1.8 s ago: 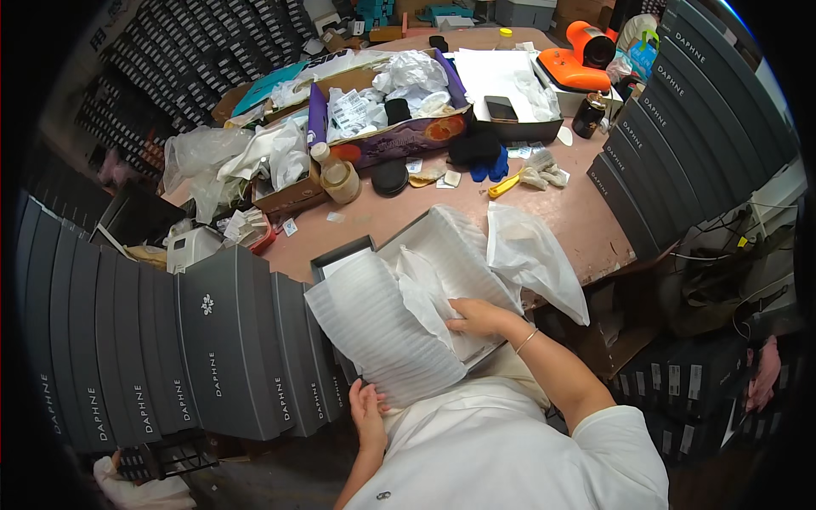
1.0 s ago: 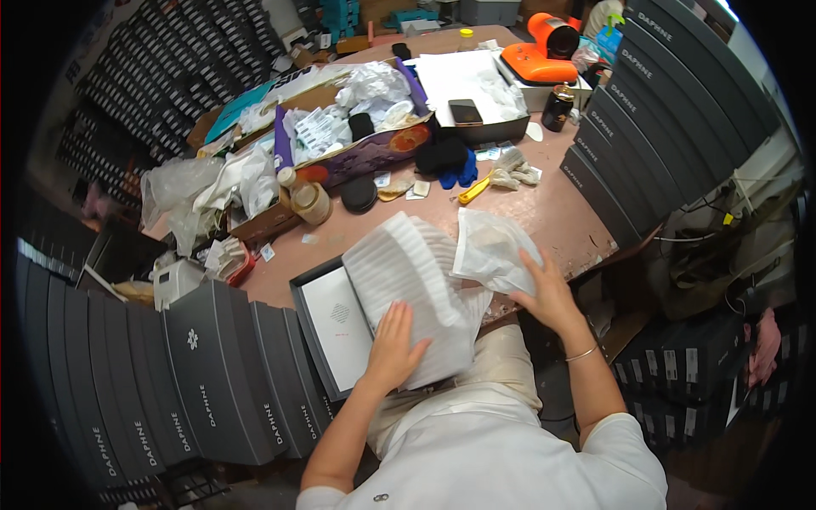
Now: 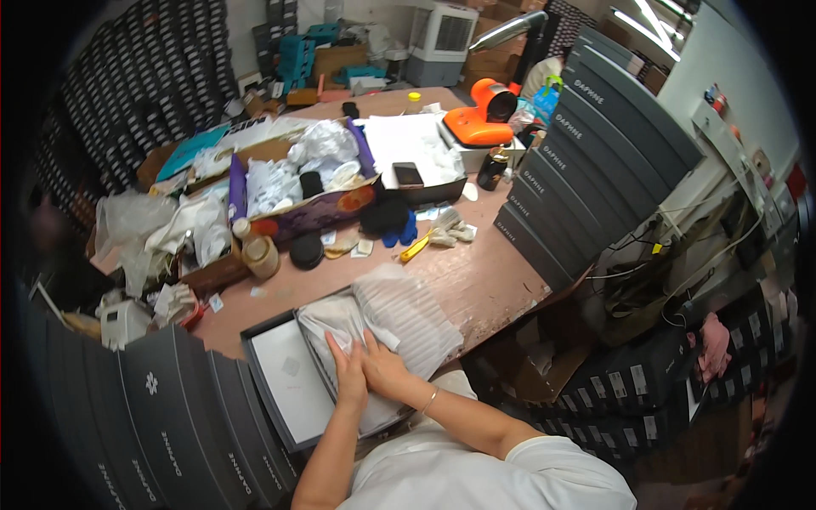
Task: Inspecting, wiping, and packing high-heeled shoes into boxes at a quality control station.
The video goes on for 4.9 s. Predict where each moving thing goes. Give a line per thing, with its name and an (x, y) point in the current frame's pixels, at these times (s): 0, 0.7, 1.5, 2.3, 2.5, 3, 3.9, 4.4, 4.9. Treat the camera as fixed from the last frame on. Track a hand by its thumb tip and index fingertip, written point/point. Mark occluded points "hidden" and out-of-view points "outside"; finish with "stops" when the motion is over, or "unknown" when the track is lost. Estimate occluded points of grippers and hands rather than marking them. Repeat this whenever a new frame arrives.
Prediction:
grey shoe box base: (357, 363) (359, 364) (370, 374) (643, 147) (689, 92) (643, 78) (588, 46) (588, 46) hidden
grey DAPHNE box lid: (288, 376) (288, 379) (354, 358) (677, 107) (711, 75) (657, 61) (598, 33) (598, 33) hidden
white striped foam sheet: (408, 316) (357, 357) hidden hidden hidden hidden hidden hidden hidden
grey shoe box base: (210, 414) (210, 414) (210, 414) (210, 414) (210, 414) (210, 414) (309, 399) (380, 358) (374, 350)
grey DAPHNE box lid: (166, 421) (166, 421) (166, 421) (166, 421) (166, 421) (166, 425) (300, 379) (376, 346) (303, 373)
left hand: (354, 342)/(331, 333) (337, 400)/(328, 398) (337, 382)/(321, 368) (621, 83)/(595, 90) (700, 243)/(635, 124) (135, 437)/(111, 420) (280, 412)/(231, 380) (342, 369)/(355, 368) (250, 415)/(244, 373)
right hand: (362, 365)/(359, 350) (389, 418)/(376, 399) (382, 354)/(387, 346) (607, 223)/(655, 222) (712, 143)/(761, 103) (670, 86)/(695, 71) (369, 384)/(354, 371) (414, 337)/(419, 343) (334, 434)/(311, 411)

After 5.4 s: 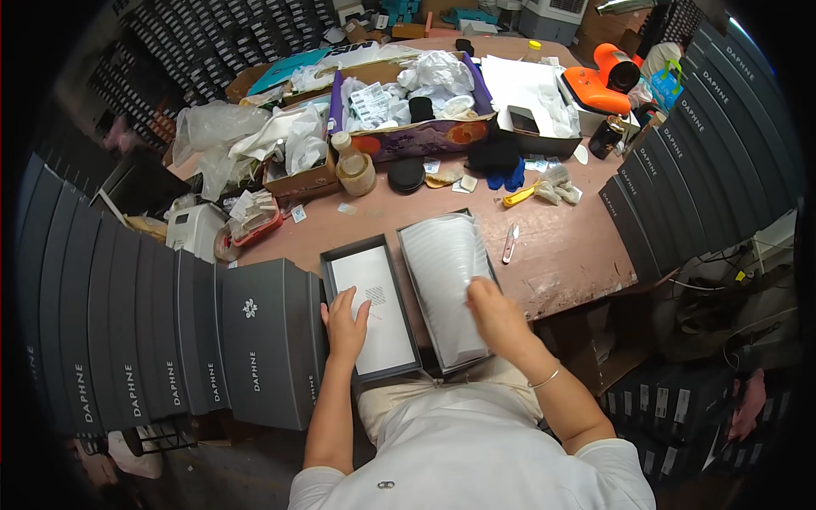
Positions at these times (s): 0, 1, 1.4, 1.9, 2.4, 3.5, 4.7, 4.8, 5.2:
white striped foam sheet: (449, 280) (432, 265) stops
glittery beige high-heeled shoe: hidden (430, 293) (393, 328) (413, 288) (491, 212) (440, 352) (399, 329) (412, 333) (412, 334)
white fabric shoe bag: hidden (431, 294) (396, 338) (395, 300) (331, 237) (336, 296) stops
crumpled white tissue stuffing: hidden hidden hidden hidden hidden (426, 317) (436, 292) (437, 293) (444, 296)
pale oval toe insert: hidden hidden hidden hidden hidden hidden hidden (401, 290) (448, 268)
left hand: (367, 304)/(355, 291) (464, 370)/(407, 311) (364, 340)/(375, 309) (337, 282)/(350, 274) (355, 275)/(351, 270) (445, 356)/(418, 318) (401, 340)/(390, 304) (413, 345)/(400, 307) (412, 345)/(415, 318)
right hand: (469, 306)/(472, 297) (450, 314)/(451, 329) (424, 293)/(425, 278) (456, 295)/(449, 260) (507, 266)/(528, 244) (422, 328)/(424, 305) (438, 300)/(439, 285) (414, 304)/(414, 292) (439, 297)/(444, 294)

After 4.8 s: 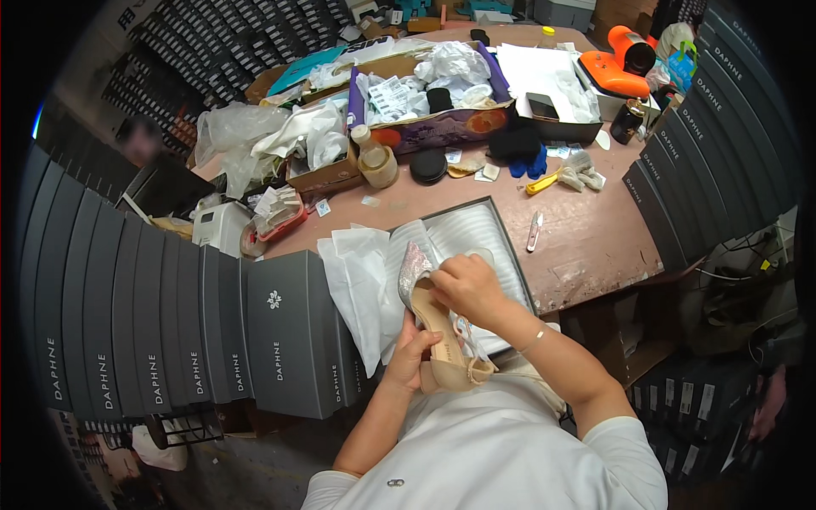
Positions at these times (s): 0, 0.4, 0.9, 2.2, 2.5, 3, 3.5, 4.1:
glittery beige high-heeled shoe: (436, 321) (437, 323) (446, 319) (461, 356) (453, 360) (448, 360) (465, 329) (457, 340)
pale oval toe insert: (426, 278) (472, 256) stops
left hand: (437, 333)/(425, 295) (436, 333)/(441, 307) (457, 347)/(458, 314) (426, 318)/(441, 282) (431, 316)/(435, 284) (412, 308)/(428, 279) (444, 328)/(455, 319) (441, 333)/(448, 322)
right hand: (439, 293)/(439, 280) (463, 285)/(469, 282) (452, 333)/(439, 309) (450, 362)/(442, 354) (431, 367)/(429, 352) (432, 361)/(433, 335) (474, 331)/(468, 325) (466, 344)/(460, 330)

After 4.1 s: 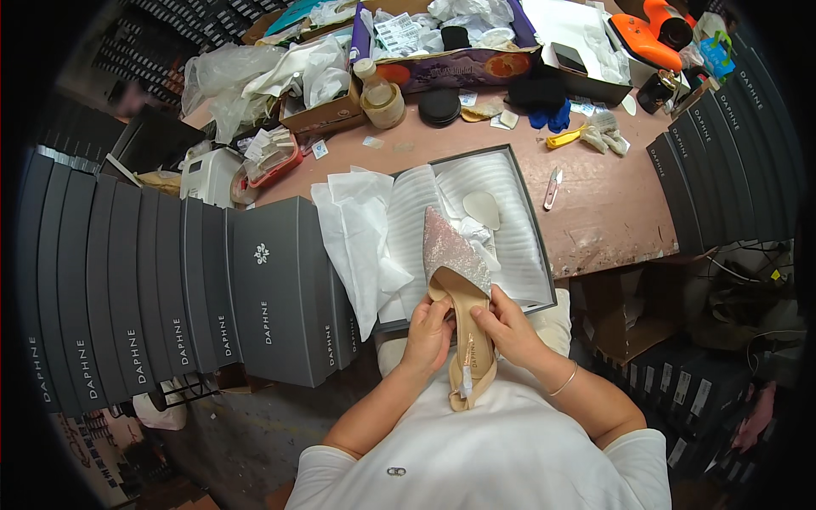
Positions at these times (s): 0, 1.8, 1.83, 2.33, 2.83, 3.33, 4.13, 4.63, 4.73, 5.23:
glittery beige high-heeled shoe: (462, 303) (432, 306) (432, 304) (432, 290) (427, 303) (448, 317) (434, 295) (435, 276) (421, 284) (404, 290)
crumpled white tissue stuffing: (477, 240) (477, 240) (477, 240) (477, 240) (471, 236) (428, 270) (420, 281) (412, 242) (401, 250) (391, 242)
pale oval toe insert: (482, 209) (482, 209) (482, 209) (485, 225) (412, 278) hidden hidden hidden hidden hidden
left hand: (444, 295)/(453, 282) (426, 288)/(453, 282) (425, 288)/(450, 281) (388, 272)/(431, 261) (424, 297)/(440, 285) (416, 289)/(441, 278) (417, 282)/(448, 275) (430, 259)/(457, 267) (418, 263)/(447, 266) (408, 259)/(454, 254)
right hand: (473, 309)/(465, 292) (461, 313)/(456, 297) (467, 293)/(464, 275) (489, 255)/(495, 248) (472, 255)/(482, 242) (428, 278)/(416, 263) (441, 297)/(429, 278) (423, 245)/(414, 193) (430, 263)/(422, 205) (453, 363)/(444, 321)

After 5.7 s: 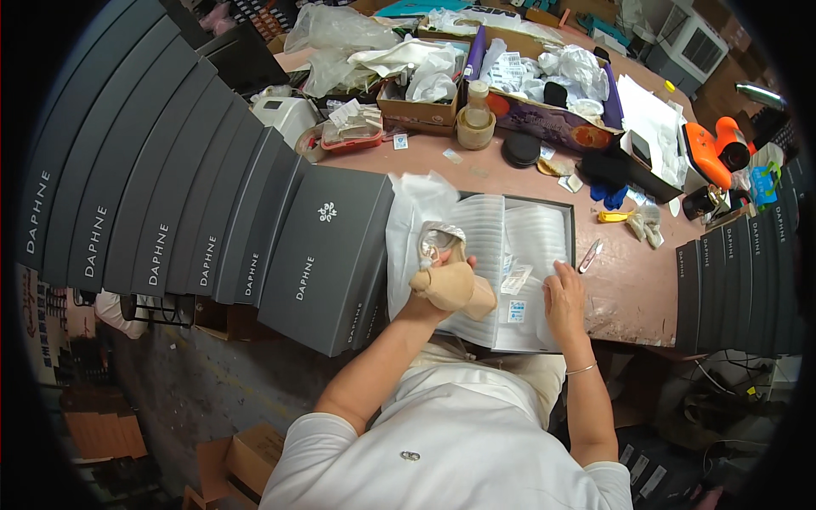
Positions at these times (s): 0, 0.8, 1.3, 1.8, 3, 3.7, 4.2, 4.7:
white striped foam sheet: (507, 261) (507, 261) (597, 249) (529, 261) stops
glittery beige high-heeled shoe: (449, 274) (435, 230) (418, 251) (437, 271) (452, 259) (454, 273) (474, 271) (467, 319)
crumpled white tissue stuffing: (440, 242) (452, 224) (461, 210) (471, 232) hidden hidden hidden hidden
small square eraser block: (574, 182) (574, 182) (574, 182) (574, 182) (574, 182) (574, 182) (575, 194) (533, 304)
left hand: (444, 249)/(462, 252) (429, 220)/(450, 219) (436, 237)/(482, 237) (465, 264)/(475, 277) (432, 300)/(397, 250) (455, 280)/(466, 255) (489, 276)/(475, 233) (486, 343)/(468, 271)
right hand: (548, 288)/(551, 282) (554, 337)/(547, 331) (584, 286)/(598, 256) (425, 327)/(433, 274) (467, 295)/(459, 276) (589, 207)/(587, 202) (573, 199)/(584, 193) (531, 303)/(531, 298)

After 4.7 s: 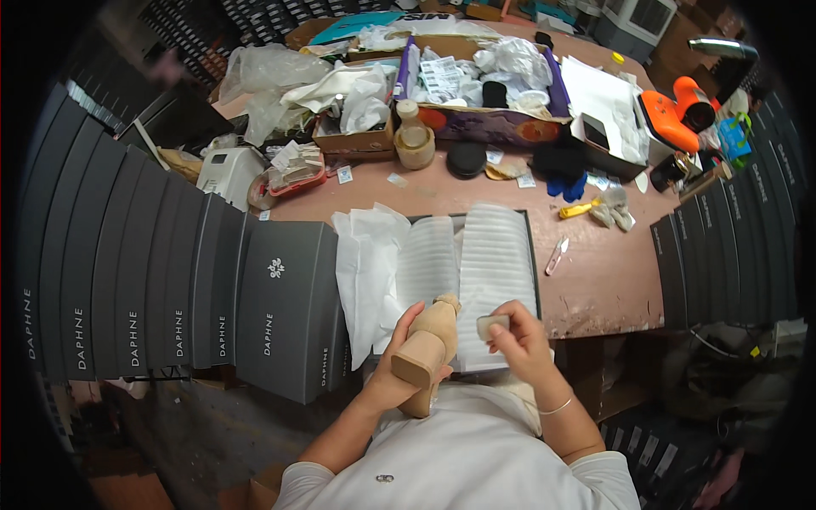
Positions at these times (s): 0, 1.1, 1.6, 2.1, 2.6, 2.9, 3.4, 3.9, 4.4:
glittery beige high-heeled shoe: (427, 351) (421, 418) (424, 421) (423, 422) (429, 429) (428, 428) (423, 416) (429, 363) (415, 326)
small square eraser block: (492, 326) (471, 423) (457, 420) (472, 417) (478, 427) (485, 424) (506, 379) (474, 358) (487, 194)
left hand: (450, 371)/(422, 303) (428, 438)/(446, 407) (431, 447)/(452, 418) (431, 452)/(454, 413) (437, 457)/(461, 416) (439, 456)/(462, 413) (437, 444)/(451, 390) (448, 383)/(424, 320) (415, 331)/(402, 271)
right hand: (491, 325)/(491, 320) (467, 429)/(475, 421) (458, 430)/(467, 425) (466, 425)/(476, 419) (471, 427)/(478, 423) (467, 433)/(473, 427) (490, 382)/(496, 382) (456, 351)/(462, 339) (484, 199)/(491, 199)

